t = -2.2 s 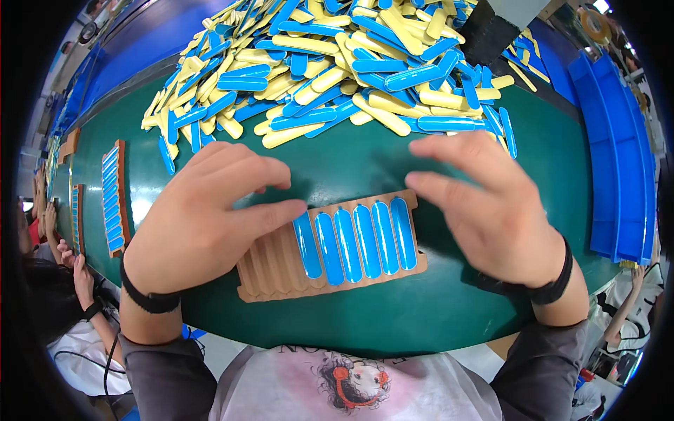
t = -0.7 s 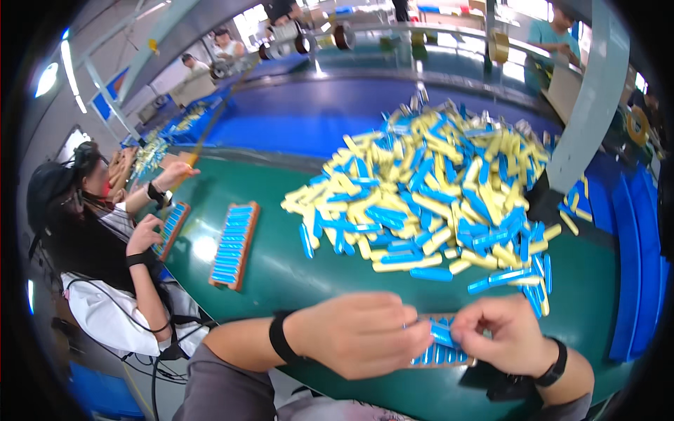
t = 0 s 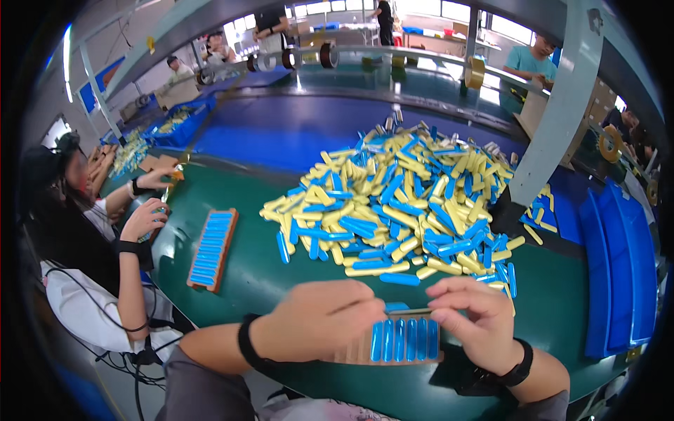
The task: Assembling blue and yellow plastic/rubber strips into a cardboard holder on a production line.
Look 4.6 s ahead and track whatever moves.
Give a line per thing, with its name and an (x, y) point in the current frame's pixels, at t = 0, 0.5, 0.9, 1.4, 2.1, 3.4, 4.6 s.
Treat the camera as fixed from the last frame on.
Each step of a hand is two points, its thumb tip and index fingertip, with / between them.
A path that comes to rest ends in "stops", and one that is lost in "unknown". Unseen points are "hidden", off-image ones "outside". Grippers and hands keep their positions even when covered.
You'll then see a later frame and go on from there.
blue and yellow strip: hidden (352, 331) (339, 337) stops
blue and yellow strip: (409, 312) (367, 359) (364, 338) stops
blue and yellow strip: (399, 279) (399, 279) (399, 279) (399, 279) (399, 282) (405, 293) (353, 336)
left hand: (368, 320)/(377, 310) (343, 358)/(348, 332) (329, 368)/(343, 334) (321, 356)/(333, 343) (338, 280)/(342, 269) (309, 354)/(319, 344) (311, 359)/(324, 342)
right hand: (434, 315)/(431, 307) (383, 353)/(382, 345) (377, 343)/(375, 332) (382, 375)/(379, 350) (423, 284)/(417, 282) (420, 298)/(409, 284) (427, 331)/(398, 308)

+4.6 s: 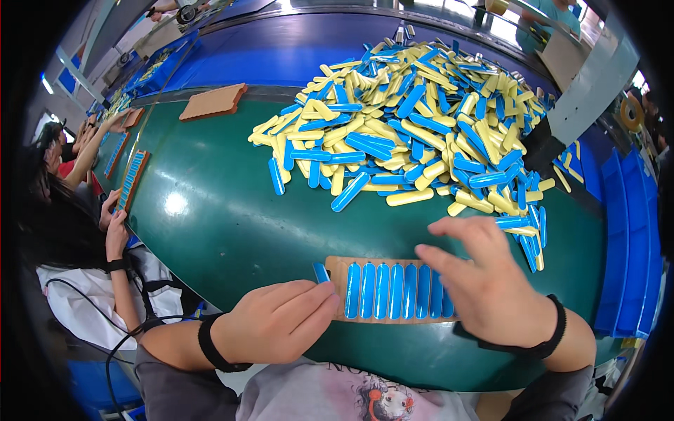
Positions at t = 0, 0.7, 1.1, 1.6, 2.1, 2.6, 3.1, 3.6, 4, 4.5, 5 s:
brown grooved cardboard holder: (395, 290) (395, 290) (395, 290) (399, 288) (251, 234) (178, 188) stops
brown grooved cardboard holder: (213, 102) (213, 102) (213, 102) (213, 102) (213, 102) (213, 102) (226, 97) (339, 102) (408, 290) (401, 292) (401, 292)
blue and yellow strip: (322, 277) (337, 287) (335, 285) (338, 284) hidden hidden hidden hidden hidden hidden hidden
blue and yellow strip: hidden hidden hidden hidden hidden hidden hidden hidden (401, 198) (408, 208) (402, 246)
left hand: (318, 318)/(333, 298) (309, 303)/(328, 305) (313, 300)/(344, 290) (287, 283)/(322, 268) (235, 306)/(249, 299) (189, 279)/(193, 263) (220, 110)/(228, 95) (282, 138)/(319, 65) (370, 317)/(399, 256) (395, 209)/(406, 206) (374, 261)/(393, 253)
right hand: (454, 282)/(425, 254) (509, 249)/(496, 227) (506, 240)/(499, 221) (461, 321)/(445, 249) (286, 305)/(269, 228) (227, 275)/(200, 217) (350, 304)/(325, 255) (436, 199)/(431, 192) (416, 187)/(414, 181) (414, 190)/(418, 185) (428, 211)/(422, 193)

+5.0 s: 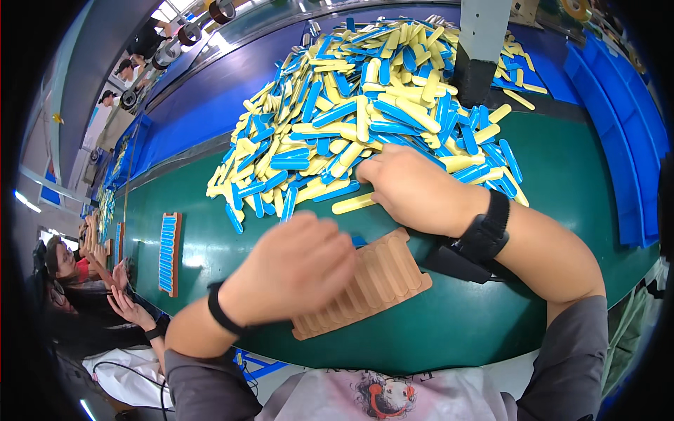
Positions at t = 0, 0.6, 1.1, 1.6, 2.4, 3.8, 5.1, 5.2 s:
blue and yellow strip: (356, 242) hidden hidden hidden (370, 283) (365, 280) stops
blue and yellow strip: (356, 203) (383, 202) (369, 198) (381, 188) (382, 277) stops
blue and yellow strip: hidden hidden hidden hidden hidden (385, 247) (399, 282) (400, 282)
blue and yellow strip: hidden hidden hidden hidden hidden (308, 203) (355, 288) (355, 289)
left hand: (330, 266)/(344, 252) (364, 297)/(359, 289) (360, 286)/(343, 289) (361, 301)/(351, 297) (341, 312)/(352, 296) (300, 222)/(290, 214) (342, 320)/(348, 305) (340, 320)/(345, 306)
right hand: (377, 196)/(365, 181) (400, 202)/(392, 195) (391, 202)/(383, 194) (401, 194)/(397, 188) (405, 301)/(389, 285) (418, 233)/(408, 229) (432, 294)/(418, 276) (436, 300)/(426, 285)

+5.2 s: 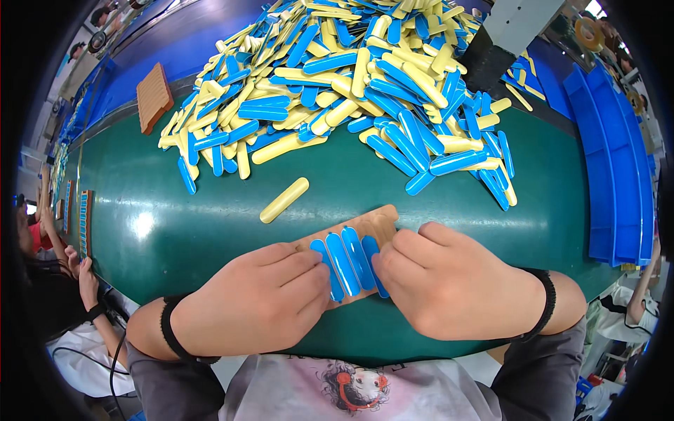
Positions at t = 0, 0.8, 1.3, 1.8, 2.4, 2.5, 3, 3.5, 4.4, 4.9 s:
blue and yellow strip: (377, 266) (374, 251) stops
blue and yellow strip: (326, 270) (326, 261) (325, 262) (325, 257) (328, 262) (328, 262) (387, 214) (392, 234) (401, 232) (399, 237)
blue and yellow strip: (284, 200) (284, 200) (284, 200) (284, 200) (284, 200) (284, 200) (286, 211) (329, 268) stops
left hand: (307, 306)/(314, 290) (320, 316)/(329, 304) (313, 315)/(321, 300) (314, 307)/(316, 294) (279, 200)/(274, 174) (281, 200)/(274, 167) (266, 224)/(272, 215) (301, 304)/(313, 282) (271, 174)/(279, 151) (257, 176)/(260, 165)
right hand: (415, 290)/(407, 273) (402, 269)/(377, 247) (388, 284)/(374, 266) (387, 282)/(368, 255) (366, 329)/(366, 316) (365, 327)/(365, 313) (414, 231)/(427, 232) (397, 235)/(381, 203) (415, 238)/(424, 226) (402, 243)/(408, 224)

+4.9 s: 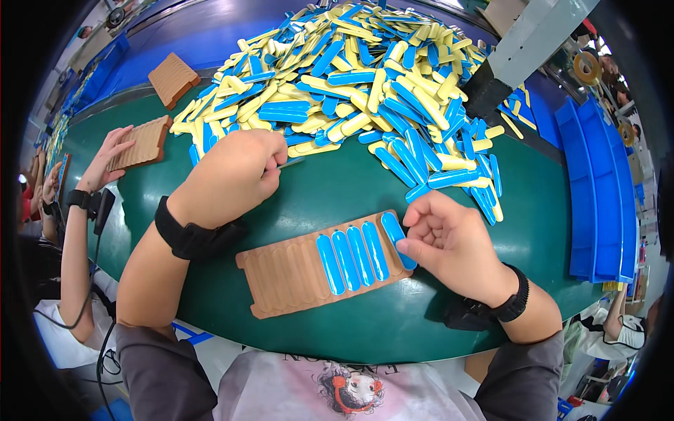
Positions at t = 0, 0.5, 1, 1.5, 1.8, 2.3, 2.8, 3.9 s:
blue and yellow strip: (398, 240) (389, 252) stops
blue and yellow strip: (289, 163) (308, 274) (317, 271) hidden hidden hidden hidden hidden
blue and yellow strip: hidden hidden hidden (275, 166) (275, 177) (293, 282) (284, 278) (284, 278)
left hand: (267, 173)/(272, 163) (288, 294)/(295, 281) (292, 294)/(300, 280) (253, 187)/(263, 172) (250, 190)/(254, 183) (269, 311)/(271, 298) (250, 269)/(257, 250) (229, 200)/(240, 182)
right hand: (399, 246)/(406, 230) (407, 275)/(394, 249) (410, 274)/(398, 247) (328, 156)/(322, 154) (329, 144)/(325, 143) (373, 171)/(355, 149) (340, 187)/(342, 177) (340, 328)/(323, 296)

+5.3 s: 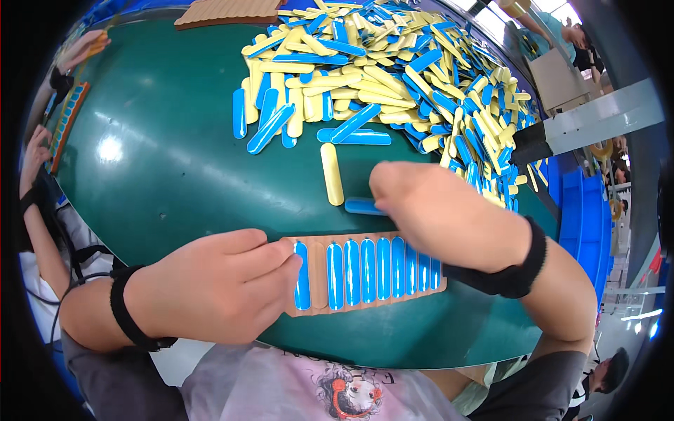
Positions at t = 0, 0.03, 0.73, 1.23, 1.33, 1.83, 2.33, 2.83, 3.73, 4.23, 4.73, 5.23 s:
blue and yellow strip: (371, 207) (370, 196) (305, 276) (320, 275) (320, 276) (321, 278) (320, 276) (347, 222) (418, 290) (353, 297) (318, 274) (318, 275)
left hand: (264, 291)/(278, 274) (263, 290)/(278, 272) (277, 296)/(290, 279) (283, 299)/(307, 281) (284, 298)/(310, 281) (277, 286)/(318, 270) (311, 245)/(319, 228) (328, 200)/(321, 200) (390, 259)/(403, 231) (329, 240)/(344, 216) (293, 184)/(303, 168) (285, 161)/(297, 141)
right hand: (394, 214)/(387, 204) (399, 207)/(392, 198) (372, 286)/(344, 260) (363, 320)/(358, 295) (363, 315)/(357, 292) (434, 306)/(418, 234) (433, 304)/(427, 233) (434, 288)/(443, 218) (417, 302)/(373, 266) (335, 346)/(353, 320) (313, 327)/(323, 295) (421, 289)/(427, 210)

